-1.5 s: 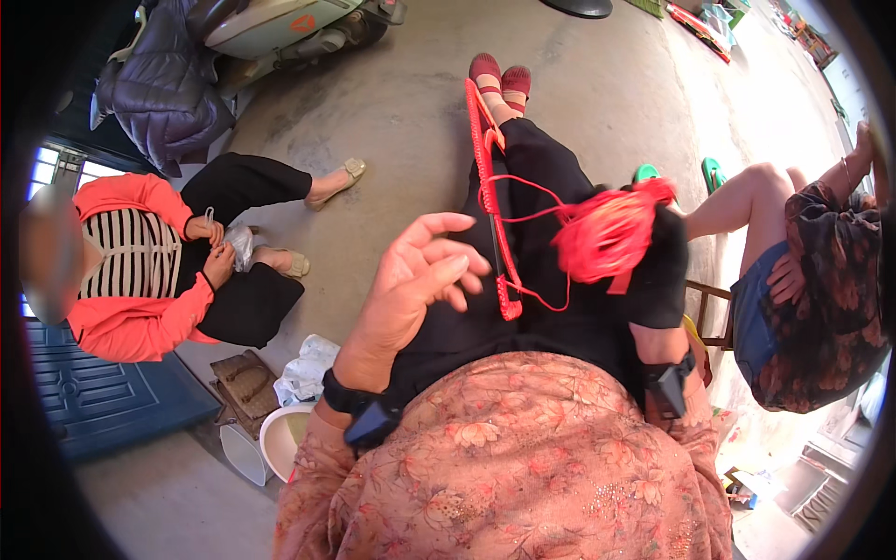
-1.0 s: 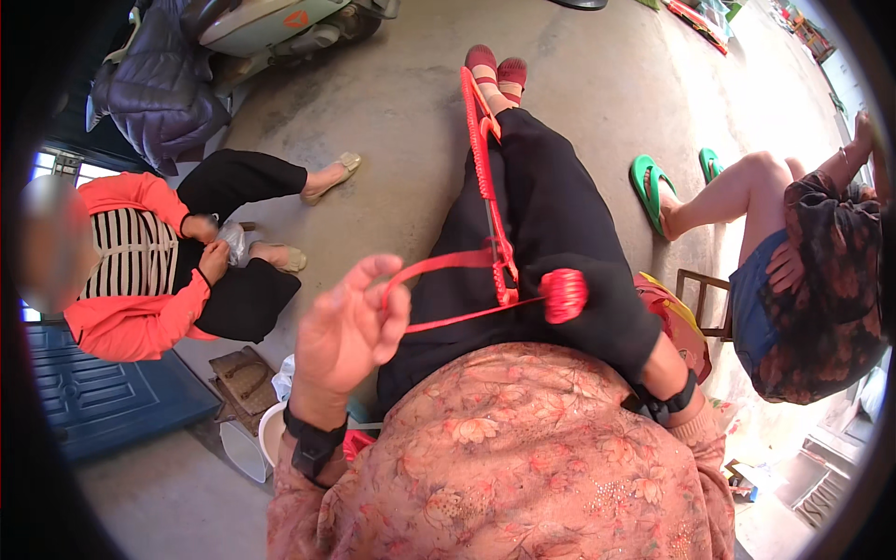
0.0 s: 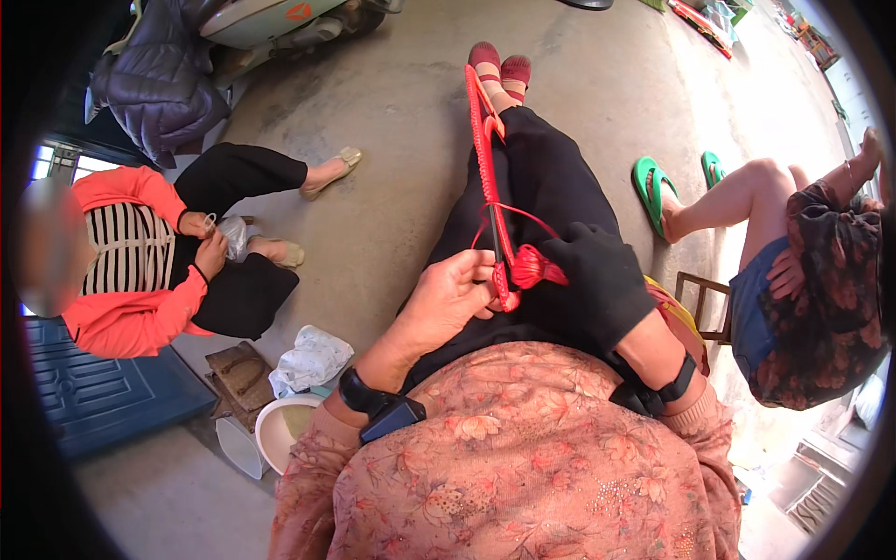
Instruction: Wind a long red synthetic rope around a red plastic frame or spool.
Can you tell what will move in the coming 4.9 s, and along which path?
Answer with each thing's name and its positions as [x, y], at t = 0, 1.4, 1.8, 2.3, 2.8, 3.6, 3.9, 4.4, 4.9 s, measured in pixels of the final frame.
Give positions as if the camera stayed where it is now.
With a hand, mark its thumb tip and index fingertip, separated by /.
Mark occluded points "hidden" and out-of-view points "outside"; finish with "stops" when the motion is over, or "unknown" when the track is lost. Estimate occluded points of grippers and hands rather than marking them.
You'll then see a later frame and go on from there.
red rope bundle: [533, 266] [471, 290] [474, 281] [397, 227] [533, 249] [685, 348] [718, 349] [499, 308] [495, 326]
left hand: [497, 280]/[503, 262] [491, 268]/[494, 269] [507, 285]/[491, 255] [403, 247]/[391, 221] [475, 254]/[465, 214] [425, 288]/[501, 329] [407, 204]/[486, 217] [383, 366]/[393, 374] [477, 267]/[490, 274]
right hand: [556, 277]/[546, 240] [613, 292]/[572, 290] [649, 328]/[604, 336] [610, 225]/[605, 197] [563, 252]/[557, 215] [632, 359]/[626, 306] [622, 338]/[618, 288] [506, 321]/[497, 285] [510, 325]/[489, 286]

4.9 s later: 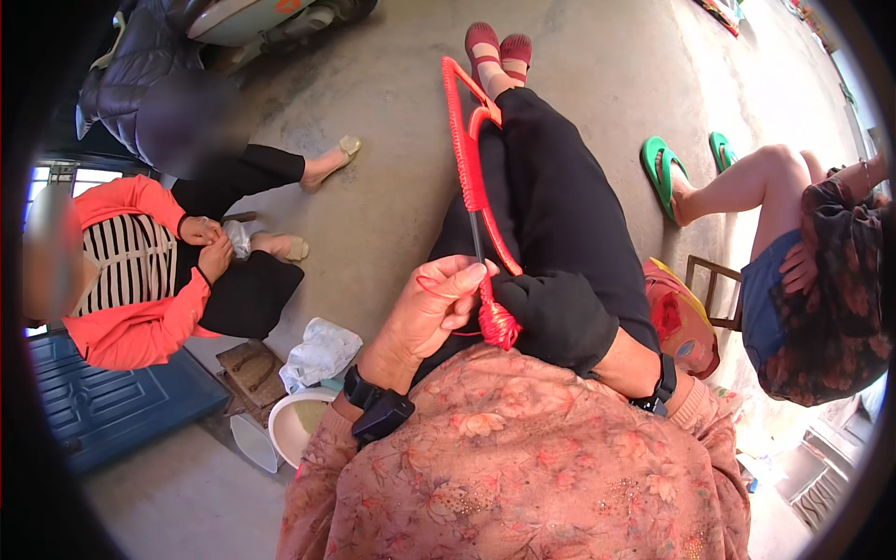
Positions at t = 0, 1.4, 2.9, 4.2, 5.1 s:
red rope bundle: [498, 325] [581, 237] [466, 271] [583, 277] [635, 236]
left hand: [478, 264]/[492, 271] [460, 257]/[483, 243] [494, 294]/[480, 247] [365, 260]/[442, 230] [417, 264]/[449, 226]
right hand: [514, 322]/[491, 284] [598, 237]/[595, 201] [605, 328]/[587, 336] [558, 289]/[551, 249] [647, 223]/[635, 191]

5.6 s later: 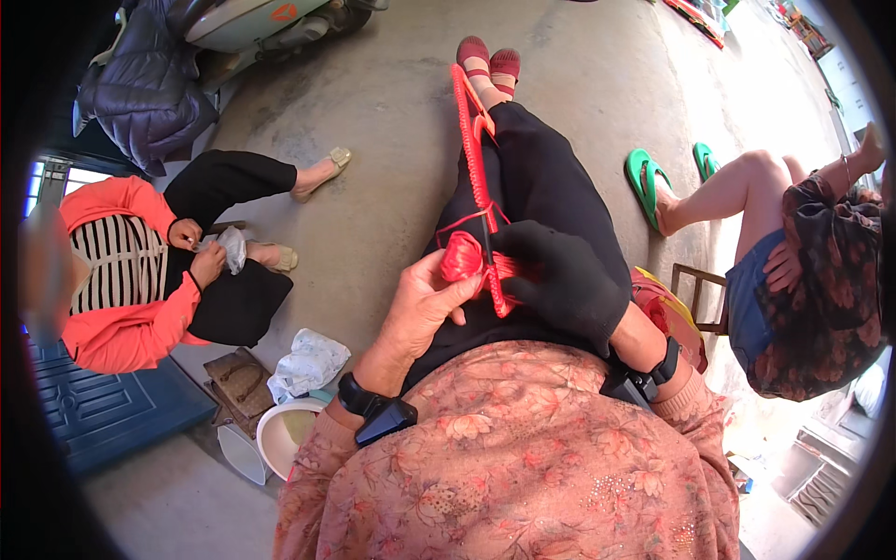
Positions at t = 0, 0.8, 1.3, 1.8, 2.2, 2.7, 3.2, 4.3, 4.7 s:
red rope bundle: [468, 260] [358, 269] [423, 245] [512, 259] [627, 327] [521, 291] [648, 249] [221, 367] [431, 270]
left hand: [474, 277]/[474, 260] [369, 268]/[372, 235] [434, 256]/[422, 218] [482, 264]/[480, 234] [444, 208]/[515, 191] [376, 346]/[402, 339] [377, 327]/[401, 347] [129, 302]/[163, 263] [451, 278]/[438, 228]
right hand: [509, 284]/[504, 237] [627, 270]/[588, 276] [636, 233]/[610, 237] [520, 274]/[512, 234] [660, 318]/[623, 231] [504, 305]/[502, 279] [660, 202]/[636, 186] [486, 229]/[486, 161] [627, 292]/[600, 303]

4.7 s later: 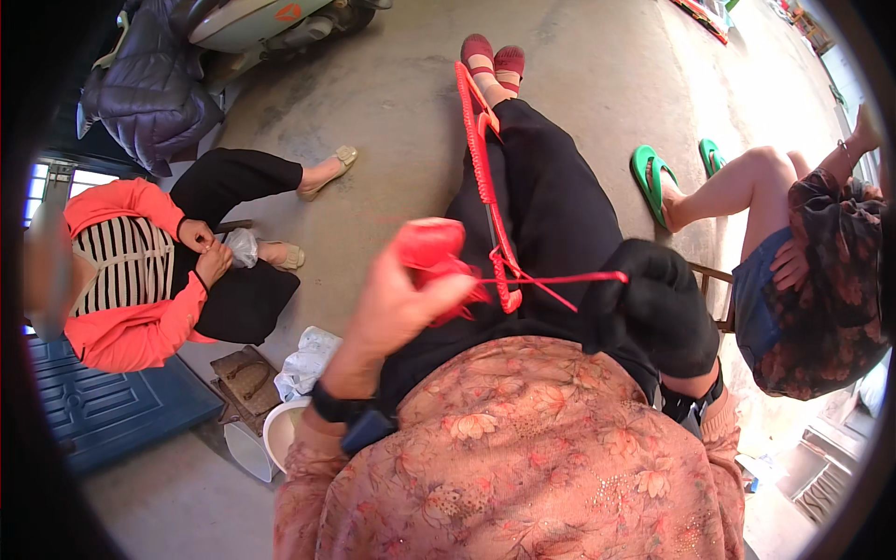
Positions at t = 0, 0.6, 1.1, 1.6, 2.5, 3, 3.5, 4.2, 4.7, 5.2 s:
red rope bundle: [437, 266] [411, 229] [574, 232] [575, 286] [554, 259] [470, 256] [275, 422] [448, 263] [389, 295] [411, 305]
left hand: [456, 275]/[444, 224] [407, 251]/[403, 220] [473, 248]/[474, 210] [385, 274]/[440, 259] [467, 264]/[479, 238] [452, 259]/[455, 233] [215, 446]/[232, 386] [468, 276]/[448, 226] [443, 321]/[360, 189] [459, 339]/[392, 199]
right hand: [631, 288]/[604, 299] [571, 225]/[568, 202] [592, 239]/[590, 207] [545, 288]/[544, 260] [574, 267]/[571, 224] [529, 273]/[524, 223] [483, 242]/[473, 223] [613, 235]/[601, 235] [525, 314]/[529, 189] [504, 326]/[497, 185]

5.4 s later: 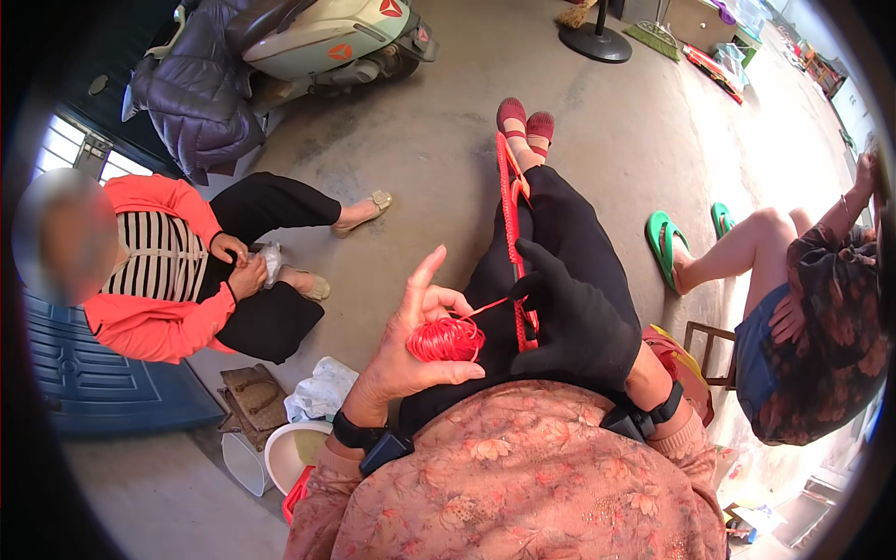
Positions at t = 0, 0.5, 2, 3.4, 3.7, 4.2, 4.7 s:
red rope bundle: [445, 340] [445, 338] [535, 308] [685, 314] [687, 347] [537, 339] [544, 328]
left hand: [485, 372]/[440, 249] [485, 367]/[439, 250] [516, 313]/[516, 294] [554, 359]/[562, 378] [509, 299]/[566, 325] [404, 344]/[433, 329] [366, 397]/[386, 401]
right hand: [520, 363]/[526, 244] [518, 362]/[526, 245] [545, 325]/[534, 278] [714, 293]/[692, 257] [705, 300]/[679, 263] [528, 360]/[530, 331] [533, 347]/[537, 320]

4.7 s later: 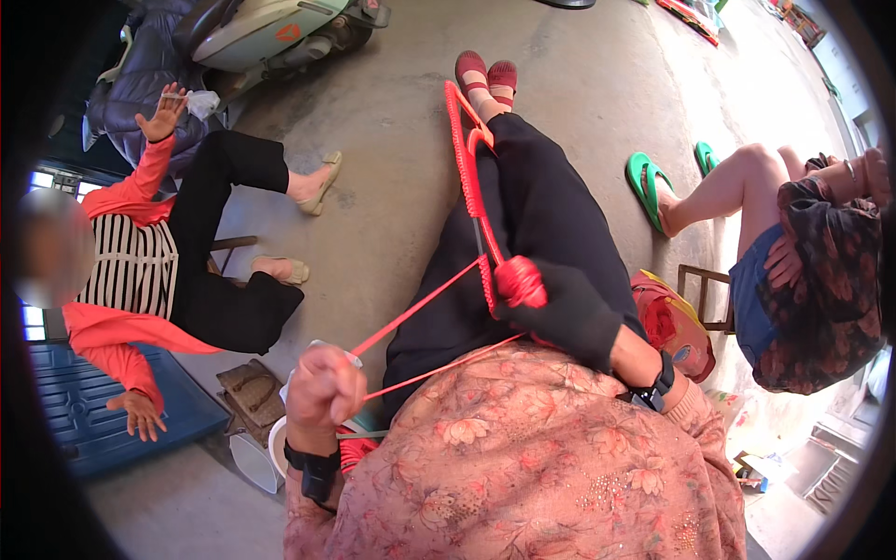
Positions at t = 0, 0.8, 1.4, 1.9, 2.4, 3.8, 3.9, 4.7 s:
red rope bundle: [521, 284] [482, 271] [226, 388] [325, 292] [354, 285] [626, 287] [625, 294] [581, 255]
left hand: [334, 382]/[356, 383] [487, 278]/[483, 261] [88, 338]/[176, 346] [285, 298]/[298, 238] [380, 282]/[374, 237] [452, 226]/[515, 207] [441, 211]/[510, 198] [376, 259]/[418, 252]
right hand: [510, 306]/[513, 275] [521, 281]/[516, 243] [486, 267]/[472, 246] [508, 243]/[501, 202] [576, 247]/[573, 253] [663, 257]/[619, 218] [665, 267]/[619, 227] [545, 264]/[559, 237]

